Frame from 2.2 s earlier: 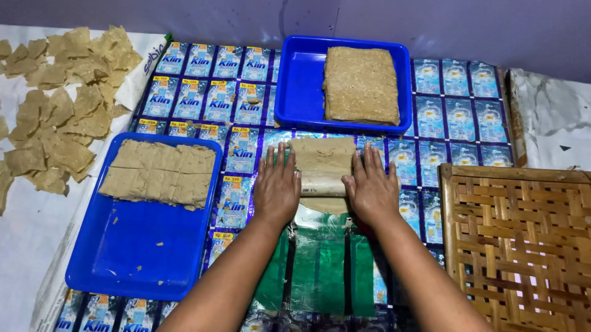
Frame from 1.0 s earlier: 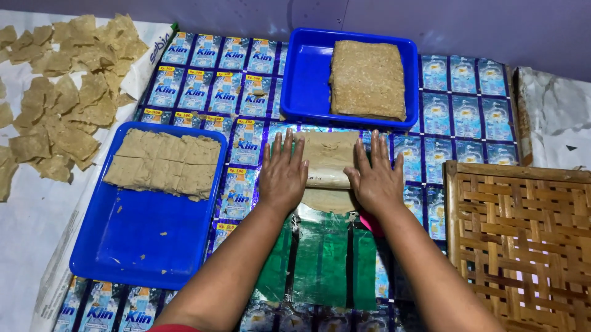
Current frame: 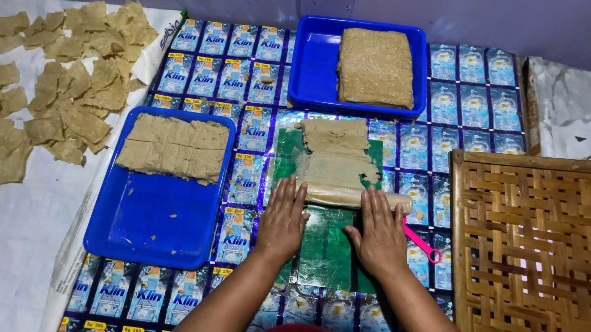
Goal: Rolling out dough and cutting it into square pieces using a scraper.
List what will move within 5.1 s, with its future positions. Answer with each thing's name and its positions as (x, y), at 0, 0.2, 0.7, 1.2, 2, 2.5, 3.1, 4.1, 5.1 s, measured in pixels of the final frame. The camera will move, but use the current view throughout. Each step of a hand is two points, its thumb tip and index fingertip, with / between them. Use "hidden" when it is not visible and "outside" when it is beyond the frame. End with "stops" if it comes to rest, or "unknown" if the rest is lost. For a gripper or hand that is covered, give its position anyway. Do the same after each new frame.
pale rolling pin: (344, 196) (340, 183) (338, 164) (338, 189) (345, 174) (338, 149) (336, 135) (340, 172) (333, 154)
beige dough sheet: (337, 158) (334, 158) (334, 167) (333, 161) (335, 159) (331, 172) (332, 170) (337, 165) (329, 174)
left hand: (309, 210)/(304, 183) (316, 179)/(306, 155) (311, 140)/(309, 115) (308, 194)/(305, 171) (315, 181)/(319, 154) (314, 132)/(304, 134) (319, 112)/(310, 123) (317, 153)/(309, 157) (306, 126)/(299, 137)
right hand: (346, 227)/(364, 193) (348, 193)/(366, 164) (351, 146)/(364, 123) (351, 200)/(359, 170) (369, 179)/(384, 174) (363, 141)/(372, 147) (352, 125)/(357, 131) (360, 185)/(367, 162) (362, 140)/(371, 146)

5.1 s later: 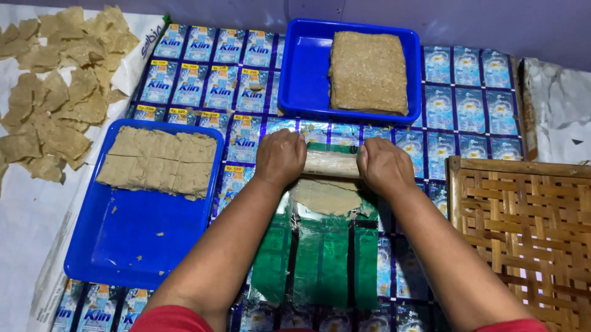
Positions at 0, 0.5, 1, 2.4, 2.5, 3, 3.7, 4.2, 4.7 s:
pale rolling pin: (331, 164) (330, 171) (330, 181) (326, 197) (331, 197) (327, 209) (329, 187) (322, 213) (322, 214)
left hand: (302, 137)/(295, 148) (302, 145)/(297, 152) (299, 168)/(296, 168) (290, 179)/(282, 153) (292, 165)/(288, 132) (291, 191)/(289, 163) (290, 145)/(281, 119) (287, 197)/(283, 173) (290, 198)/(281, 178)
right hand: (361, 149)/(370, 155) (358, 158)/(365, 163) (364, 166)/(367, 142) (348, 196)/(368, 170) (362, 174)/(381, 154) (361, 202)/(381, 175) (364, 156)/(378, 131) (356, 209)/(372, 181) (350, 213)/(371, 185)

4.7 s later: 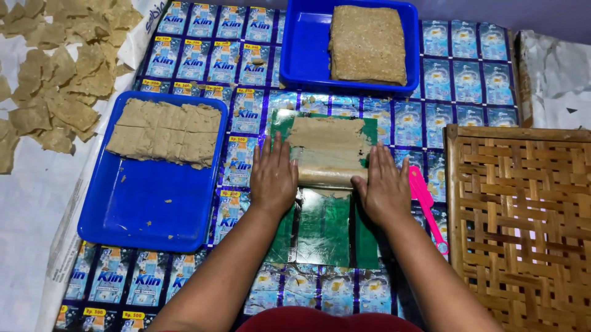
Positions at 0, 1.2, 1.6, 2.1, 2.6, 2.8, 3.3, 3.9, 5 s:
pale rolling pin: (327, 177) (327, 184) (330, 155) (326, 189) (298, 153) (272, 149) (270, 154) (271, 150) (273, 149)
pink plastic scraper: (426, 205) (426, 205) (426, 205) (426, 205) (428, 205) (425, 213) (358, 233) (356, 218) (336, 201)
left hand: (296, 160)/(287, 143) (291, 175)/(285, 152) (296, 117)/(288, 94) (302, 193)/(291, 166) (286, 198)/(267, 193) (271, 189)/(255, 179) (271, 197)/(255, 177) (272, 194)/(258, 175) (273, 192)/(259, 175)
right hand: (354, 176)/(374, 150) (351, 195)/(369, 163) (359, 126)/(373, 105) (350, 209)/(368, 177) (422, 221)/(433, 211) (415, 215)/(428, 218) (358, 228)/(367, 225) (357, 215)/(368, 210) (343, 190)/(352, 183)

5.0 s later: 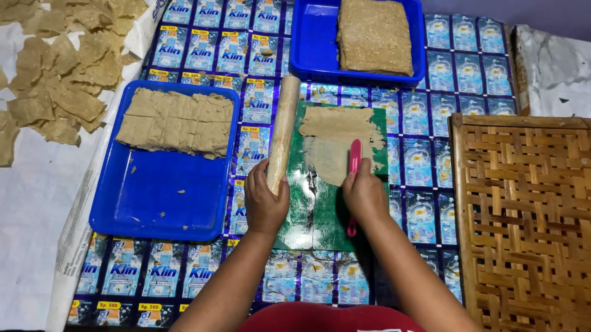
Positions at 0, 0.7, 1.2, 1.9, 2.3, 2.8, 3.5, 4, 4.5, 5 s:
pink plastic scraper: (354, 180) (319, 202) (318, 182) (353, 175) (429, 172) (410, 171) (362, 170) (430, 161) (414, 147) (394, 142)
right hand: (350, 176)/(358, 169) (319, 196)/(326, 193) (319, 179)/(326, 174) (350, 186)/(356, 179) (418, 177)/(419, 181) (392, 174)/(392, 175) (346, 173)/(348, 173) (418, 165)/(418, 165) (400, 149)/(399, 150) (377, 146)/(379, 147)

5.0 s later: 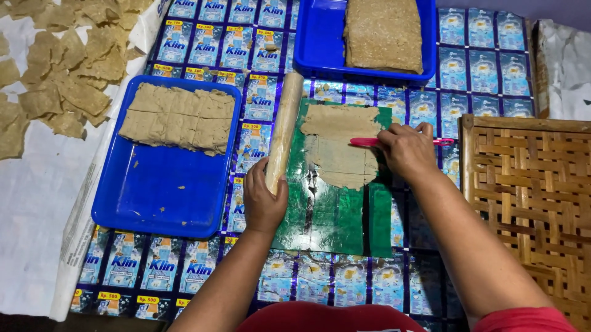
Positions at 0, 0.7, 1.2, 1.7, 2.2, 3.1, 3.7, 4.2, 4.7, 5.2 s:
pink plastic scraper: (395, 142) (358, 146) (373, 183) (381, 176) (378, 212) (345, 223) (395, 207) (387, 165) (387, 192) (393, 193)
square dough piece: hidden hidden (340, 158) (340, 158) (340, 158) (340, 158) (340, 158) (342, 151) (314, 148) (362, 179)
small dough scrap: hidden hidden (341, 180) (341, 180) (341, 180) (312, 190) (323, 188) stops
left hand: (282, 177)/(268, 158) (280, 178)/(267, 159) (280, 178)/(266, 159) (280, 179)/(267, 160) (280, 178)/(267, 160) (279, 179)/(263, 160) (339, 194)/(325, 160) (354, 167)/(354, 148) (307, 142)/(307, 133) (352, 170)/(356, 166)
right hand: (381, 145)/(383, 146) (348, 148)/(353, 148) (370, 177)/(378, 184) (378, 170)/(384, 174) (373, 202)/(377, 210) (344, 224)/(343, 215) (399, 212)/(394, 199) (396, 165)/(387, 167) (388, 201)/(390, 186) (393, 186)/(385, 179)

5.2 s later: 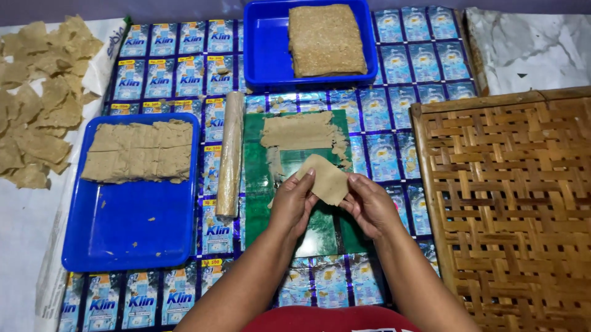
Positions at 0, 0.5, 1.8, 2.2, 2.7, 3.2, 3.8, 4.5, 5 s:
pink plastic scraper: (352, 187) (356, 186) (356, 186) (356, 186) (318, 207) (335, 131) (337, 124) (364, 134) (364, 134)
beige dough sheet: (302, 132) (302, 132) (302, 132) (302, 132) (302, 132) (295, 132) (311, 140) (301, 155) (308, 151)
square dough piece: (324, 179) (411, 161) (436, 121) stops
left hand: (311, 172)/(315, 167) (321, 217)/(312, 191) (311, 221)/(301, 195) (310, 221)/(298, 195) (285, 216)/(262, 191) (272, 170)/(266, 147) (283, 147)/(287, 131) (329, 159)/(330, 137) (295, 140)/(289, 117)
right hand: (353, 180)/(345, 175) (433, 155)/(423, 152) (449, 137)/(449, 126) (403, 157)/(397, 151) (329, 213)/(329, 208) (343, 138)/(346, 135) (357, 140)/(352, 139) (339, 149)/(334, 140) (353, 152)/(353, 149)

